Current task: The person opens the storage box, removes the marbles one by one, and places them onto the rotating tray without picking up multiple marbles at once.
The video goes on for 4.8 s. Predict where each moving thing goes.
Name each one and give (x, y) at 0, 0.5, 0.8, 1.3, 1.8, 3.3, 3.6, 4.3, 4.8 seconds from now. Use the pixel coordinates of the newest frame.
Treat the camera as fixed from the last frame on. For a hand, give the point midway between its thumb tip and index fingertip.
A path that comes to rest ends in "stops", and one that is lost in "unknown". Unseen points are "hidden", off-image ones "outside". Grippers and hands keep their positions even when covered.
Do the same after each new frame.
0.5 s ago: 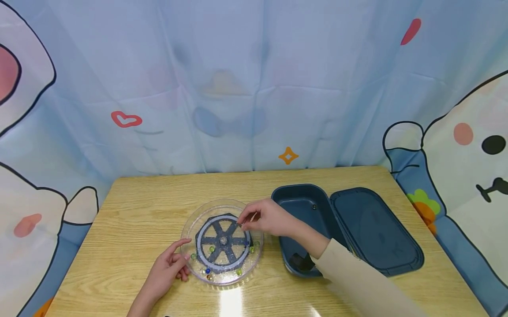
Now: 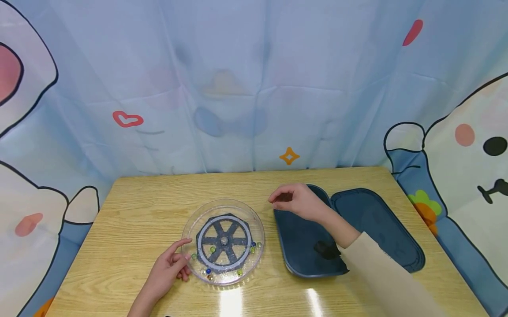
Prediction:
clear greenish glass marble: hidden hidden hidden (290, 210) (285, 205) (281, 218) (283, 219) (285, 207) (272, 203)
right hand: (285, 202) (311, 202) (311, 205) (306, 206) (300, 210) (292, 218) (293, 216) (297, 204) (284, 203)

